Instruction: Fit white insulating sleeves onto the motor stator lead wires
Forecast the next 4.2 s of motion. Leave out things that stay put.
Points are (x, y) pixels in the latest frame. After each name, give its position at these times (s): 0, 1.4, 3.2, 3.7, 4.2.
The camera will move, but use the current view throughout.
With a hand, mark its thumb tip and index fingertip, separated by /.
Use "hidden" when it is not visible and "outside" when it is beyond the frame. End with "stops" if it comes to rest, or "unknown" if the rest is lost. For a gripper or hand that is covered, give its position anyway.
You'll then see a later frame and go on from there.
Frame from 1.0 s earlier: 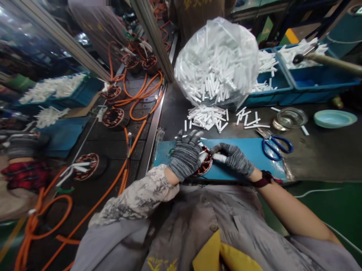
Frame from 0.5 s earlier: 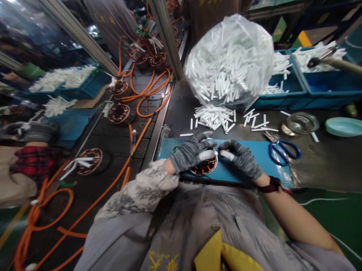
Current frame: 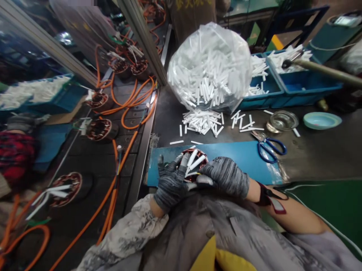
copper-wound motor stator: (193, 165) (186, 161) stops
white insulating sleeve: hidden (216, 159) (194, 166) stops
left hand: (199, 179)/(192, 153) (193, 168)/(196, 163) (199, 169)/(197, 163) stops

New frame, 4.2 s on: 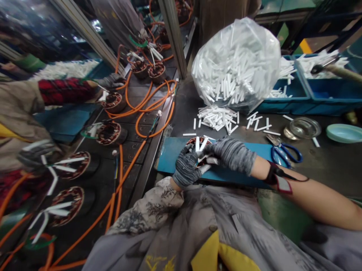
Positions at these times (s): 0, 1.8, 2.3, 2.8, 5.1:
copper-wound motor stator: (199, 152) (58, 199) (12, 262) stops
copper-wound motor stator: (109, 134) (109, 134) (119, 143) (134, 156) (197, 162)
left hand: (207, 161)/(205, 154) (105, 187)/(82, 181) unknown
right hand: (204, 156)/(206, 154) (214, 169)/(211, 161) (210, 155)/(208, 153) (229, 147)/(226, 142) (211, 164)/(205, 159)

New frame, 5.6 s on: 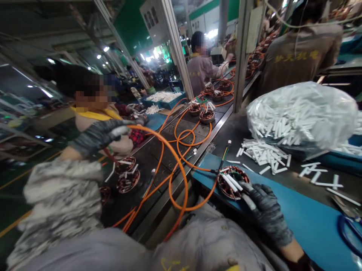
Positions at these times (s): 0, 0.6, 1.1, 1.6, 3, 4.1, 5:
orange power cable: (176, 160) (174, 150) (175, 142) (171, 137) (186, 144) stops
left hand: (125, 126)/(129, 124) (196, 184)/(201, 161) (181, 164)/(184, 154) (184, 146)/(183, 142) (231, 176)/(226, 179) (241, 177)/(245, 171) (235, 177)/(238, 176)
right hand: (245, 193)/(240, 185) (248, 195)/(240, 186) (246, 185)/(237, 179) unknown

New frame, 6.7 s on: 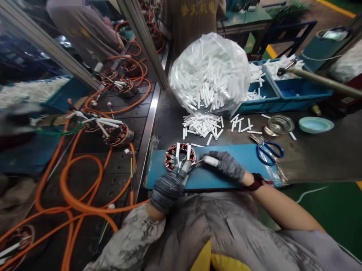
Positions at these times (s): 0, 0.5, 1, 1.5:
right hand: (205, 156)/(202, 159) (244, 130)/(243, 128) (215, 157)/(212, 154) (214, 159)/(209, 154)

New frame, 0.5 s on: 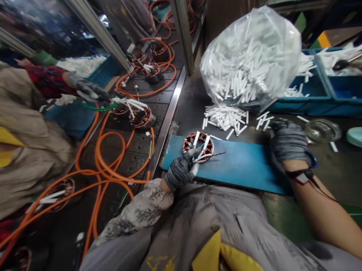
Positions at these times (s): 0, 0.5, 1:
right hand: (270, 131)/(270, 128) (235, 152)/(231, 148) (234, 154)/(229, 148)

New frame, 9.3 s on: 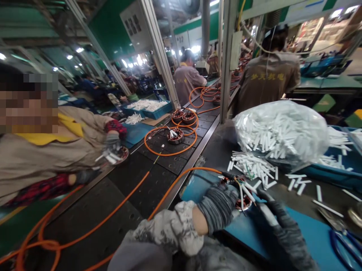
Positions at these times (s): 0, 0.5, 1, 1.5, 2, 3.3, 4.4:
copper-wound motor stator: (239, 194) (236, 200) (237, 203) (235, 201) (236, 201) (235, 204) (236, 203)
right hand: (261, 204)/(259, 191) (261, 203)/(257, 201) (263, 221)/(256, 206) (244, 200)/(238, 196) (244, 200)/(241, 200) (246, 209)/(239, 203) (246, 235)/(240, 229)

